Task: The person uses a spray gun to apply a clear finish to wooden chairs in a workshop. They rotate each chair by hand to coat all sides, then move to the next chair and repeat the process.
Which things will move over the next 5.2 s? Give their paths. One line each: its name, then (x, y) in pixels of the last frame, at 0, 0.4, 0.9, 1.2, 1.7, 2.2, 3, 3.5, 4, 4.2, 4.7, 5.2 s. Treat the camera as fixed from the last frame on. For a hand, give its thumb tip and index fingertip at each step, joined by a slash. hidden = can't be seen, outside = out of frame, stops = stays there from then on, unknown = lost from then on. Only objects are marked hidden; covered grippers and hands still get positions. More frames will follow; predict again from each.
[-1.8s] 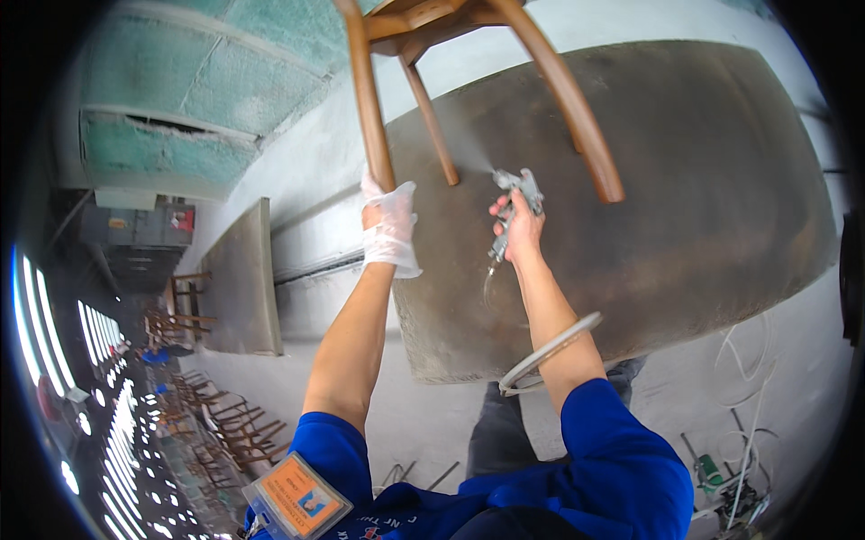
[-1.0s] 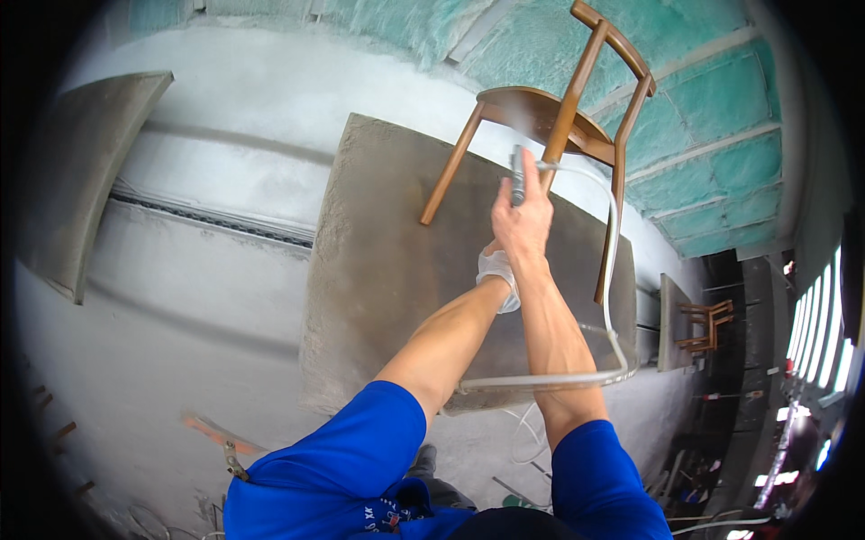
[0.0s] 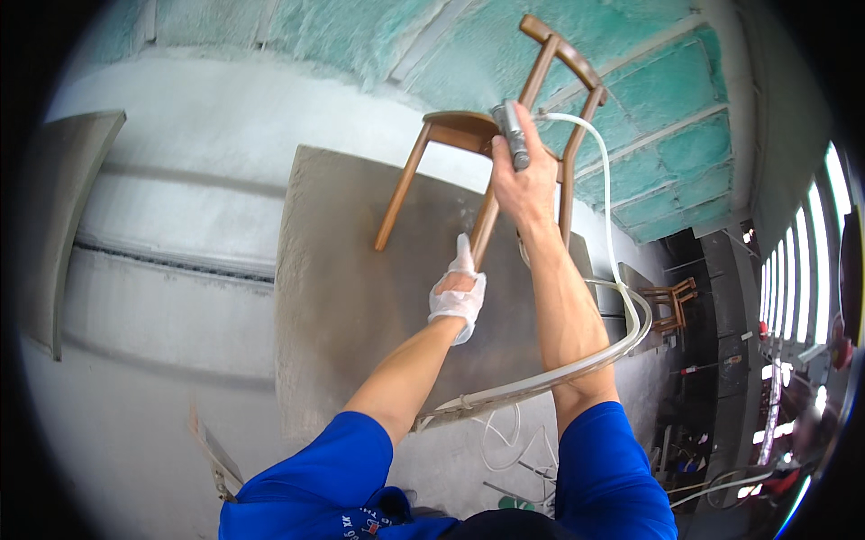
wooden chair: (487, 135) (506, 145) (526, 155) (548, 173) (557, 206) (535, 235) (533, 244) stops
metal spray gun with hose: (512, 135) (632, 182) (658, 237) (669, 244) (628, 371) (617, 450) (592, 407) (563, 442) (503, 467) (533, 482) (467, 488) (503, 513)
left hand: (476, 277)/(460, 241) (473, 281)/(454, 243) (465, 287)/(444, 249) (454, 296)/(438, 260) (420, 331)/(403, 308) (420, 356)/(393, 340) (474, 513)/(464, 507) (420, 521)/(407, 513) outside outside outside outside
right hand: (500, 141)/(515, 104) (615, 177)/(640, 159) (654, 229)/(662, 223) (674, 237)/(668, 235) (629, 382)/(631, 356) (637, 452)/(625, 434) (605, 400)/(594, 393) (575, 442)/(565, 430) (513, 468)/(504, 459) (539, 492)/(544, 475) (483, 484)/(471, 479) (511, 522)/(501, 506)

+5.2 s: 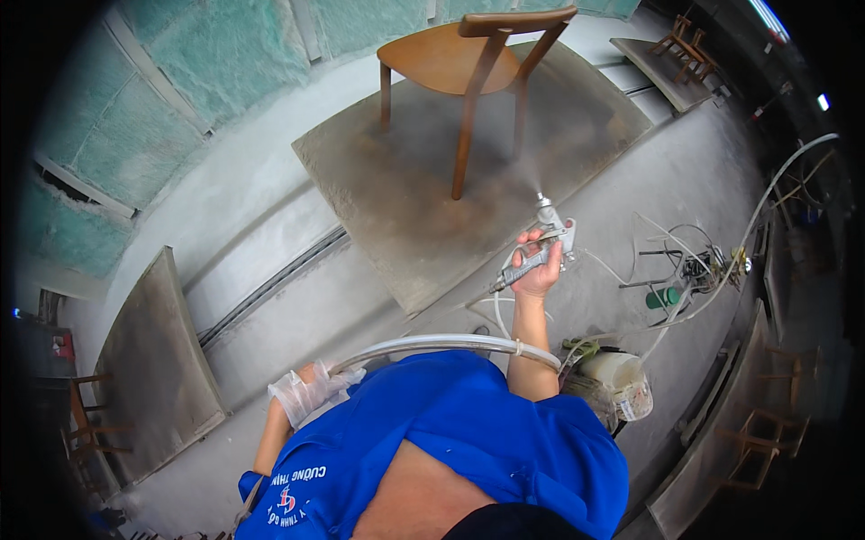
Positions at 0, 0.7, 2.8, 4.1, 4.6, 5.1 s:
wooden chair: (453, 63) (453, 63) (453, 63) (414, 146) (489, 66) (545, 45)
metal spray gun with hose: (547, 236) (478, 249) (696, 134) (663, 80) (662, 82) (642, 111)
left hand: (361, 376)/(348, 379) (300, 382)/(299, 386) (379, 91)/(368, 102) (363, 208)/(372, 224) (503, 118)/(505, 129) (509, 92)/(505, 86)
right hand: (561, 242)/(541, 231) (465, 243)/(486, 226) (697, 129)/(694, 140) (663, 77)/(657, 75) (669, 79)/(656, 76) (648, 108)/(636, 104)

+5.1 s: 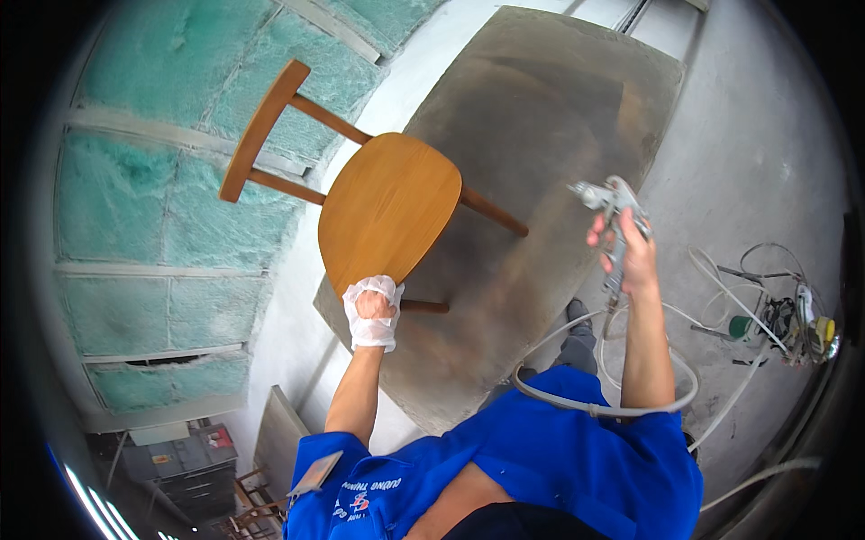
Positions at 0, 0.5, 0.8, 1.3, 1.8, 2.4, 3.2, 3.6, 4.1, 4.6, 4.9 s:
wooden chair: (385, 209) (390, 202) (385, 192) (338, 168) (326, 179) (326, 192) (340, 171) (397, 214) (389, 218) stops
metal spray gun with hose: (615, 209) (516, 141) (573, 188) (467, 276) (459, 258) (447, 231) (485, 299) (633, 290) (605, 144) (548, 109) (618, 124)
left hand: (398, 288)/(387, 290) (384, 298)/(381, 288) (361, 280)/(360, 258) (305, 209)/(296, 205) (309, 201)/(294, 197) (314, 216)/(299, 212) (316, 223)/(301, 218) (400, 286)/(381, 282) (579, 374)/(578, 377) (616, 378)/(612, 380) (614, 383)/(611, 385)
right hand: (625, 203)/(606, 184) (515, 128)/(505, 134) (566, 186)/(567, 174) (464, 288)/(465, 258) (447, 257)/(463, 241) (441, 219)/(437, 222) (480, 303)/(484, 282) (644, 288)/(627, 271) (614, 132)/(593, 127) (551, 97)/(531, 100) (623, 108)/(598, 113)

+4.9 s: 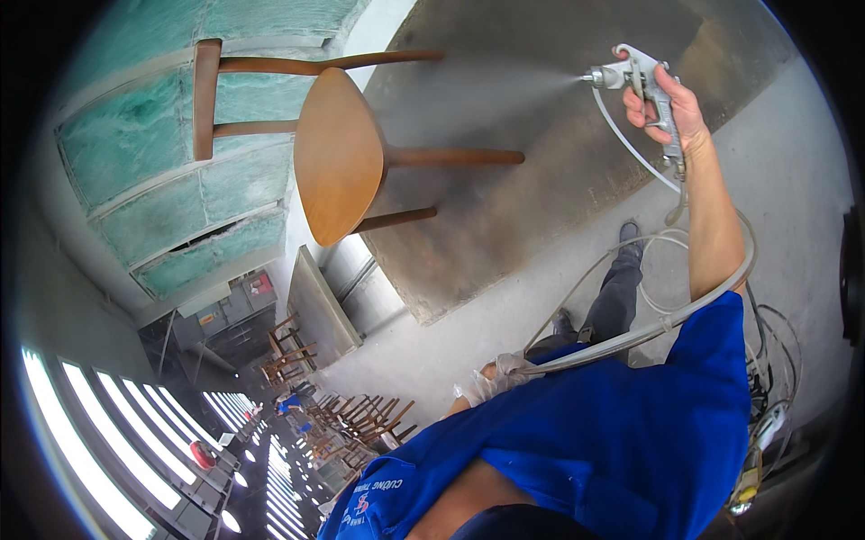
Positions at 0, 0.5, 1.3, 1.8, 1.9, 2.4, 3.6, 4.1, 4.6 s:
metal spray gun with hose: (641, 84) (663, 194) (530, 320) (472, 348) (479, 345) (467, 349) (355, 310) (312, 264) (333, 269)
left hand: (527, 370)/(530, 366) (498, 358)/(502, 353) (411, 375)/(415, 368) (398, 380)/(401, 375) (394, 378)/(398, 374) (376, 368)/(381, 364) (320, 321)/(326, 319) (320, 318)/(327, 319) (311, 327)/(318, 328)
right hand: (655, 64)/(614, 56) (668, 180)/(655, 171) (531, 328)/(527, 307) (474, 361)/(480, 334) (485, 358)/(491, 337) (470, 356)/(470, 342) (352, 309)/(356, 304) (316, 262)/(307, 264) (332, 270)/(331, 263)

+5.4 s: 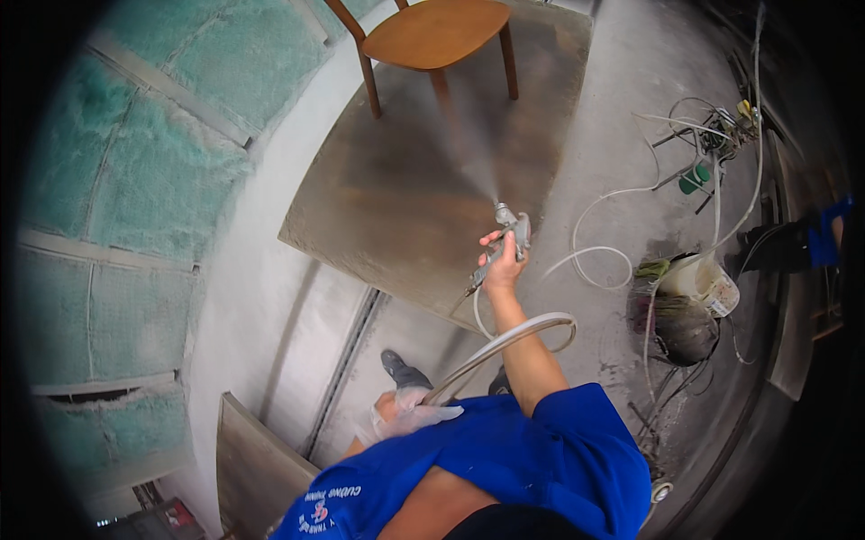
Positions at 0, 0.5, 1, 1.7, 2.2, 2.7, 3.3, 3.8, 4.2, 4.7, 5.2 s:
metal spray gun with hose: (511, 234) (528, 164) (432, 4) outside outside outside outside outside outside outside outside
left hand: (442, 415)/(439, 404) (584, 406)/(592, 384) (588, 230)/(580, 219) (607, 64)/(597, 66) (620, 48)/(610, 51) (613, 67)/(601, 66) (604, 134)/(588, 130) (589, 154)/(576, 147) (603, 146)/(589, 137) stops
right hand: (510, 235)/(503, 230) (519, 174)/(518, 145) (458, 8)/(407, 5) outside outside outside outside outside outside outside outside

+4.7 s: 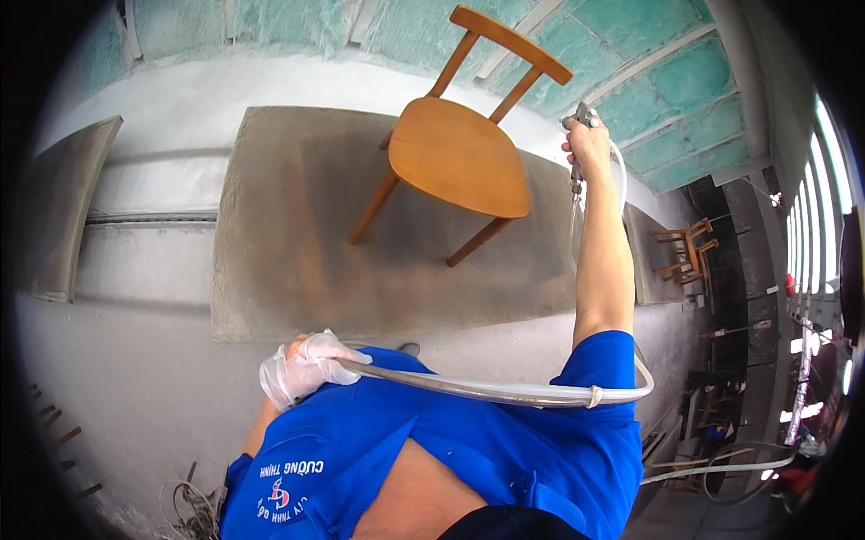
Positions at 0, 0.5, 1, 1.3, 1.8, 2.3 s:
metal spray gun with hose: (580, 128) (582, 138) (564, 159) (593, 196) (574, 247) (598, 281)
right hand: (566, 120)/(567, 120) (571, 129)/(569, 132) (557, 162)/(552, 165) (577, 189)/(576, 187) (565, 243)/(562, 242) (587, 275)/(589, 269)

